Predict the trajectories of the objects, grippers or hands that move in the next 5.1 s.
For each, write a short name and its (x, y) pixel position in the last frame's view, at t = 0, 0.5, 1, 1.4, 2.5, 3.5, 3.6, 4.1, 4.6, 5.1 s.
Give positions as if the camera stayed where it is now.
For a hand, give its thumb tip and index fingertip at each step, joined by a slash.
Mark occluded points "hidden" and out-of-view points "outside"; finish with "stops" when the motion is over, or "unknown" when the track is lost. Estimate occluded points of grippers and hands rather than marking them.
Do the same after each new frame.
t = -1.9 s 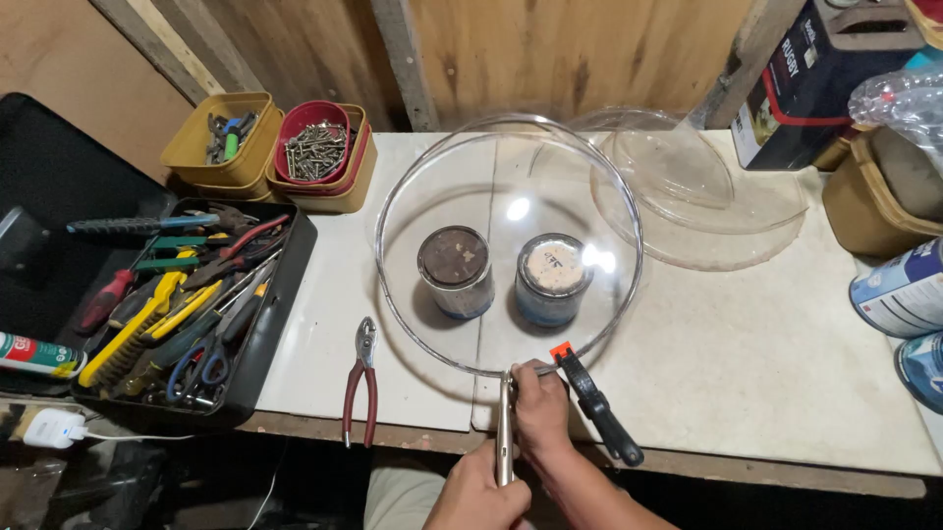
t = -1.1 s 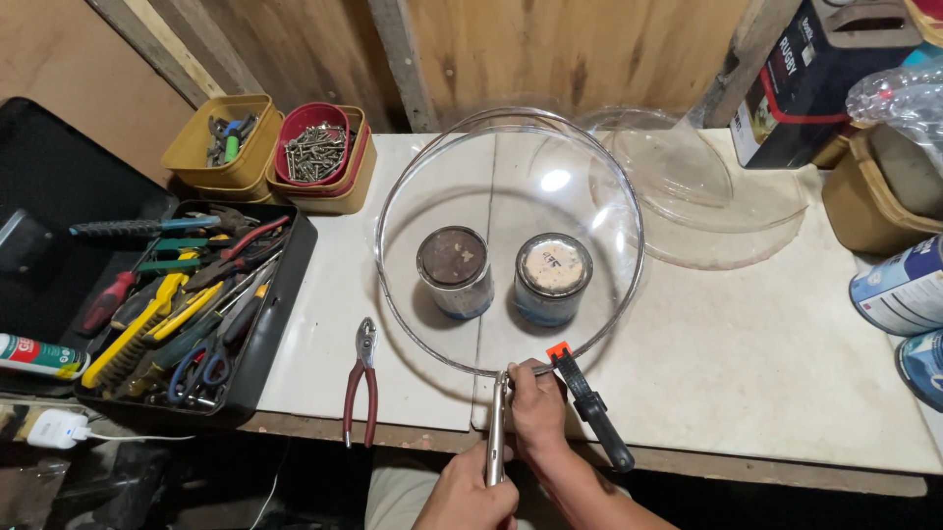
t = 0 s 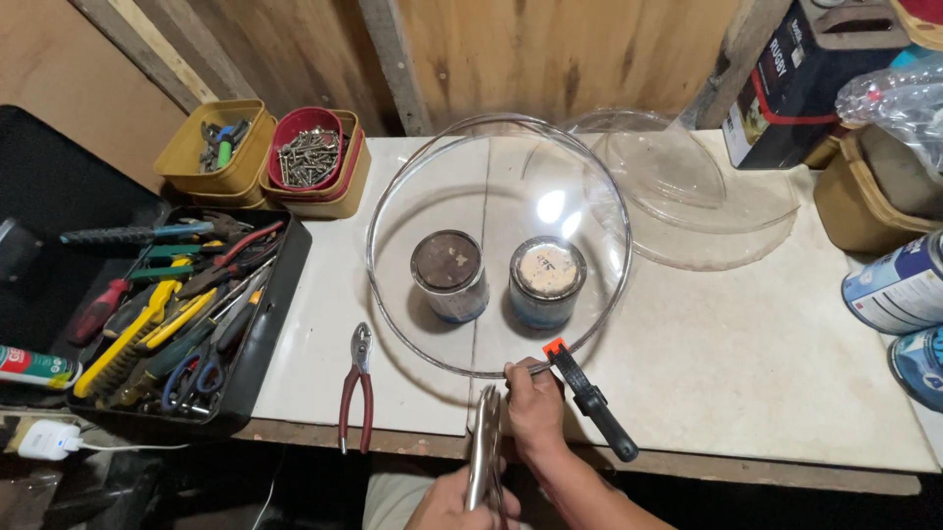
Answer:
silver locking pliers: (483, 445) (494, 465) (495, 455) (497, 447) (481, 439) (483, 437) (483, 436) (486, 436) (486, 433) (485, 426)
left hand: (491, 519)/(510, 482) outside unknown
right hand: (514, 366)/(514, 385) (514, 362)/(510, 379) (514, 361)/(515, 386) (514, 360)/(509, 389) (510, 361)/(514, 394) (512, 365)/(510, 385) (512, 366)/(509, 385) (511, 366)/(507, 383) (511, 368)/(505, 386) (526, 499)/(530, 465)

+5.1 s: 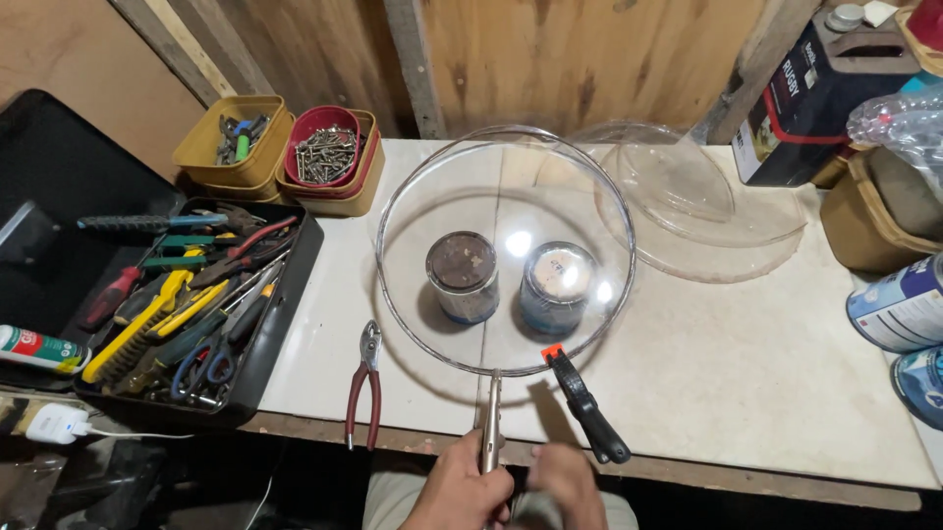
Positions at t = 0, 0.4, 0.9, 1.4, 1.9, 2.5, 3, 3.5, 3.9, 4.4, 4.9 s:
clear round lid with metal rim: (505, 253) (505, 256) (493, 266) (496, 277) (494, 281) (509, 281) stops
silver locking pliers: (491, 427) (494, 418) (497, 422) (497, 427) (501, 428) (514, 429) stops
red-handled pliers: (367, 377) (367, 377) (367, 377) (375, 382) (434, 418) (441, 419) (444, 416) (447, 417) (445, 414) (451, 416) (461, 420)
left hand: (500, 476)/(497, 466) (503, 444)/(496, 465) (432, 386)/(416, 396) (383, 403)/(373, 400) (436, 471)/(454, 446) (435, 468)/(459, 430) (436, 455)/(447, 450) (436, 457)/(458, 435) (435, 453)/(448, 450) (441, 455)/(463, 440) (450, 460)/(471, 444)
right hand: (530, 501)/(534, 467) outside/(453, 525) outside/(478, 516) outside/(479, 527) outside outside/(514, 521) (510, 527)/(517, 525) outside/(511, 519) outside/(510, 519) outside/(505, 511) outside/(502, 521)

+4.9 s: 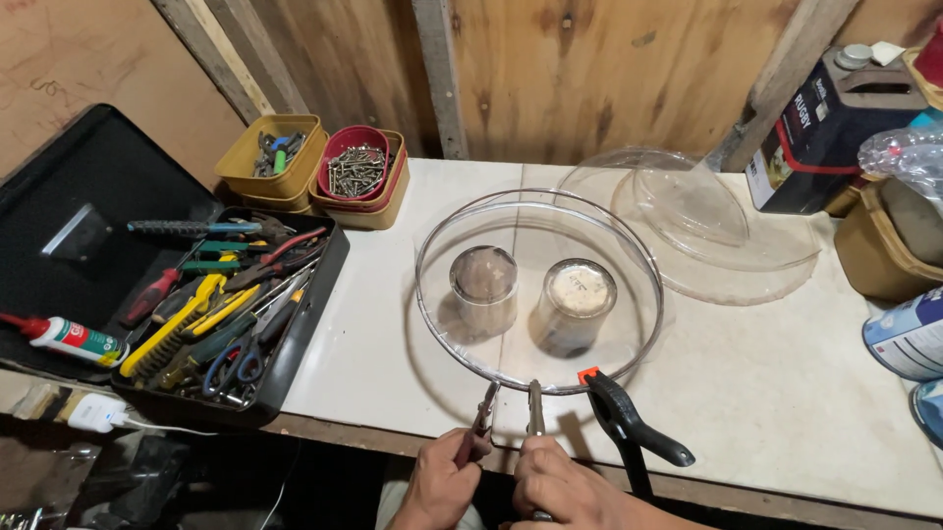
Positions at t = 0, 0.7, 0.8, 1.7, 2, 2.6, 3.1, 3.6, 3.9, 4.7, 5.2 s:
silver locking pliers: (535, 424) (531, 422) (531, 424) (525, 425) (526, 425) (521, 428) (521, 441) stops
red-handled pliers: (479, 427) (482, 427) (482, 428) (486, 429) (490, 430) (494, 432) (442, 419) (443, 417) (444, 415) (452, 422) (458, 424)
left hand: (467, 466)/(488, 451) (475, 464)/(492, 450) (471, 467)/(487, 458) (474, 465)/(479, 464) (483, 471)/(494, 461) (483, 471)/(489, 467) (428, 462)/(447, 452) (435, 452)/(429, 456) (431, 457)/(443, 454) (435, 468)/(452, 460) (445, 462)/(443, 469)
right hand: (510, 526)/(525, 516) (508, 523)/(519, 514) (510, 524)/(513, 515) (495, 520)/(504, 514) (492, 520)/(510, 510) (499, 509)/(502, 506) outside/(503, 529) outside/(503, 529) (501, 522)/(510, 526) stops

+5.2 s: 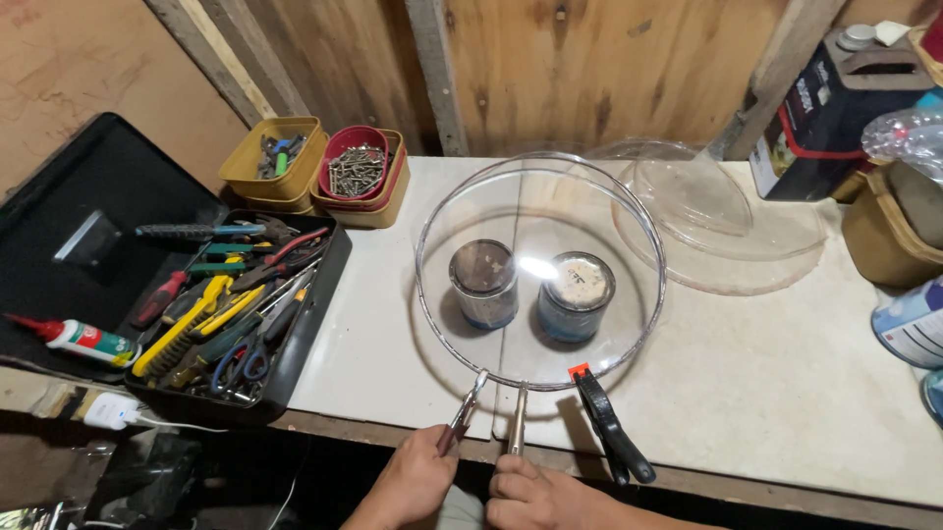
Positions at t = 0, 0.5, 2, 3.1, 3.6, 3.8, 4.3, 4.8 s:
red-handled pliers: (458, 420) (463, 424) (479, 427) (485, 431) (475, 428) (457, 425) (447, 418) (428, 401)
left hand: (446, 457)/(444, 464) (449, 471)/(467, 458) (464, 475)/(475, 466) (474, 465)/(474, 474) (464, 464)/(464, 470) (447, 468)/(461, 462) (440, 451)/(441, 458) (422, 436)/(425, 443)

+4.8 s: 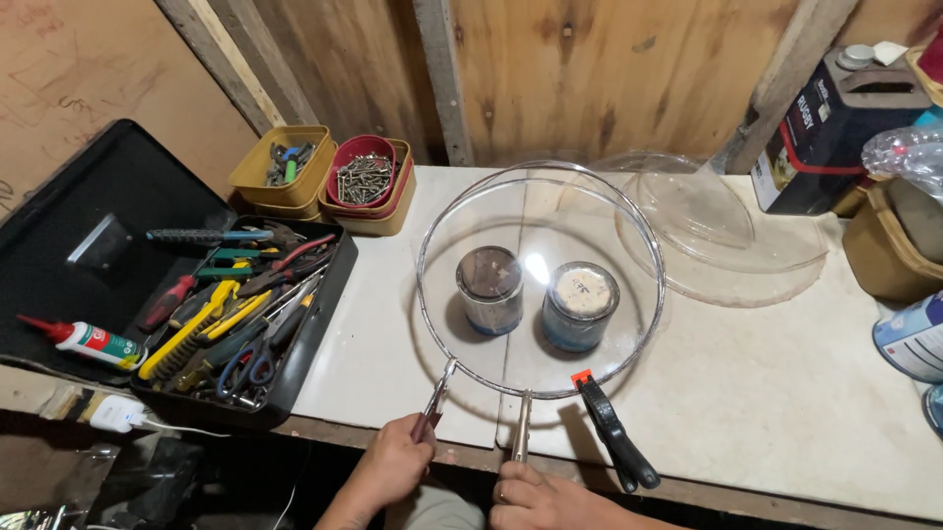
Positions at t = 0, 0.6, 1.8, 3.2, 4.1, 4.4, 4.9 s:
clear round lid with metal rim: (541, 280) (526, 264) (527, 281) stops
silver locking pliers: (522, 440) (511, 397) (489, 444) (391, 352) stops
red-handled pliers: (432, 408) (415, 388) (401, 395) (413, 382) stops
left hand: (425, 443)/(428, 450) (417, 413)/(410, 386) (479, 471)/(532, 451) (429, 382)/(414, 365) stops
right hand: (499, 520)/(507, 525) (485, 492)/(489, 476) (518, 498)/(528, 465) (509, 392)/(512, 378) (506, 394)/(512, 382) (504, 405)/(509, 394) (510, 390)/(514, 382)

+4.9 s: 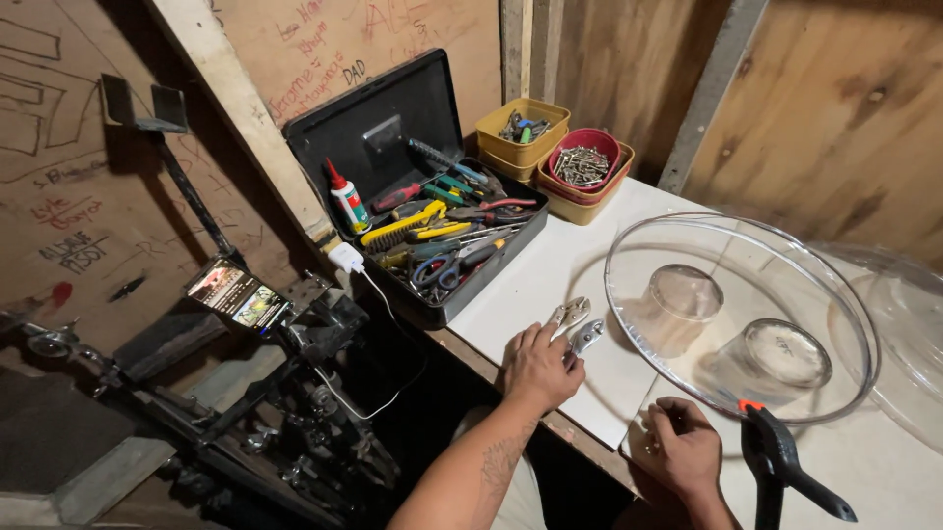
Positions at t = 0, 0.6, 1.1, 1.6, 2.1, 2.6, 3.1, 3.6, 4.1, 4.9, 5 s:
clear round lid with metal rim: (741, 318) (741, 318) (741, 318) (741, 318) (741, 318) (741, 318) (733, 313) (782, 338) (785, 339) (788, 341) (798, 341)
black spring clamp with orange tips: (778, 464) (778, 464) (778, 464) (778, 464) (778, 464) (778, 464) (781, 469) (696, 471) (670, 448) (711, 486) (719, 489)
left hand: (580, 363)/(567, 339) (580, 362)/(566, 338) (578, 363)/(566, 340) (580, 365)/(572, 348) (578, 366)/(572, 344) (692, 439)/(685, 435) (809, 486)/(809, 511) outside/(722, 503) (669, 503)/(650, 481) outside outside
right hand: (649, 414)/(655, 410) (645, 418)/(653, 411) (650, 414)/(653, 412) (653, 418)/(654, 415) outside (892, 412)/(855, 425) (846, 391)/(843, 399) (831, 455)/(824, 471) (820, 461)/(815, 471) (781, 468)/(785, 491) (783, 468)/(780, 481)

